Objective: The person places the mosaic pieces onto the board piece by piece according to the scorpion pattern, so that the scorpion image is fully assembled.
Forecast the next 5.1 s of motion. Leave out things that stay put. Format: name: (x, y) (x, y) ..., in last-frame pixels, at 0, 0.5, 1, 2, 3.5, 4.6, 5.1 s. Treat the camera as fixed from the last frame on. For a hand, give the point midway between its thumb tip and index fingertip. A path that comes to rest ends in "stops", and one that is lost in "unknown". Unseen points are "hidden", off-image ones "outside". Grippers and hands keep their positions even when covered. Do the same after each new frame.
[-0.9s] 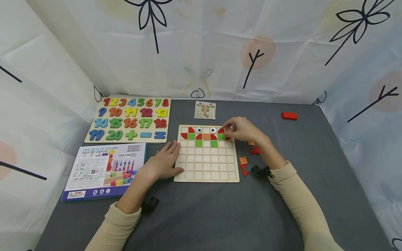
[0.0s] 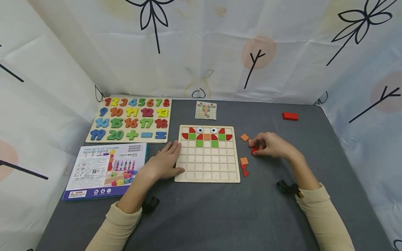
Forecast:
red quarter-circle mosaic piece: (254, 150) (254, 150) (245, 148) (219, 148) (214, 152) stops
right hand: (252, 151) (254, 152) (244, 151) (217, 149) (213, 152) (214, 151) (224, 148)

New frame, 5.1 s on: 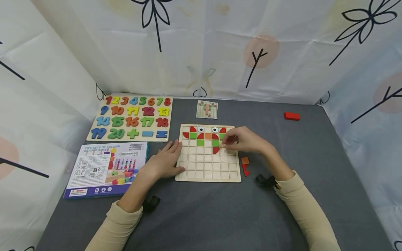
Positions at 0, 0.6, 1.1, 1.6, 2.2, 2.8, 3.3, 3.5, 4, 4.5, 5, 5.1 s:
red quarter-circle mosaic piece: (264, 147) (264, 147) (263, 147) (265, 143) (248, 146) (221, 144) (202, 146) (201, 148) stops
right hand: (225, 147) (258, 147) (264, 148) (265, 145) (246, 147) (218, 148) (200, 148) (199, 150) (199, 152) (200, 149) (199, 151) (199, 152)

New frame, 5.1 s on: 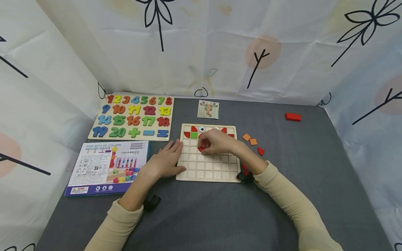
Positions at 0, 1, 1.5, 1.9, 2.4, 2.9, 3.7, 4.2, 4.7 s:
orange square mosaic piece: (247, 137) (247, 137) (247, 137) (247, 137) (243, 135) (222, 141) (209, 143) stops
right hand: (200, 152) (223, 143) (244, 138) (245, 138) (243, 136) (220, 143) (207, 145) (208, 144) (223, 144)

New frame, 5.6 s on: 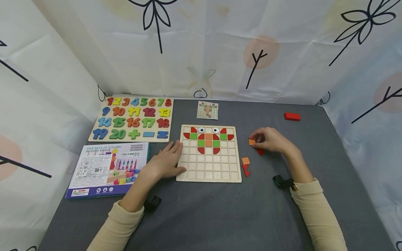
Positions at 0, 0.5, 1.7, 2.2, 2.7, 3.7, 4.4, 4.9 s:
orange square mosaic piece: (252, 142) (244, 142) (209, 151) stops
orange square mosaic piece: (246, 160) (246, 160) (246, 160) (246, 160) (245, 160) (245, 160) (225, 156) (210, 159)
right hand: (252, 143) (244, 144) (207, 153) (218, 153) (237, 158) (245, 161) (226, 158) (209, 159)

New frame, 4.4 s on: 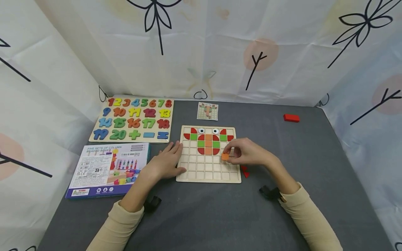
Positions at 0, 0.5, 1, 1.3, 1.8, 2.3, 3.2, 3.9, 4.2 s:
red quarter-circle mosaic piece: (260, 151) (260, 151) (260, 151) (260, 151) (260, 151) (260, 151) (234, 157) (209, 168) (209, 167)
orange square mosaic piece: (225, 157) (210, 159) stops
right hand: (225, 159) (209, 160) (209, 160) (219, 160) (249, 153) (259, 153) (234, 159) (209, 170) (208, 169)

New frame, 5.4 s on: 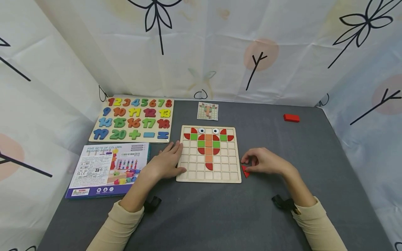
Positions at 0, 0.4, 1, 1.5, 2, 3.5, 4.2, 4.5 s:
red triangle mosaic piece: (244, 168) (244, 167) (243, 165) (240, 163) (217, 167) stops
red triangle mosaic piece: (246, 174) (246, 174) (246, 174) (246, 174) (246, 174) (246, 174) (244, 175) (231, 173)
right hand: (244, 168) (242, 169) (243, 168) (237, 165) (216, 169) (245, 180) (243, 179) (229, 177)

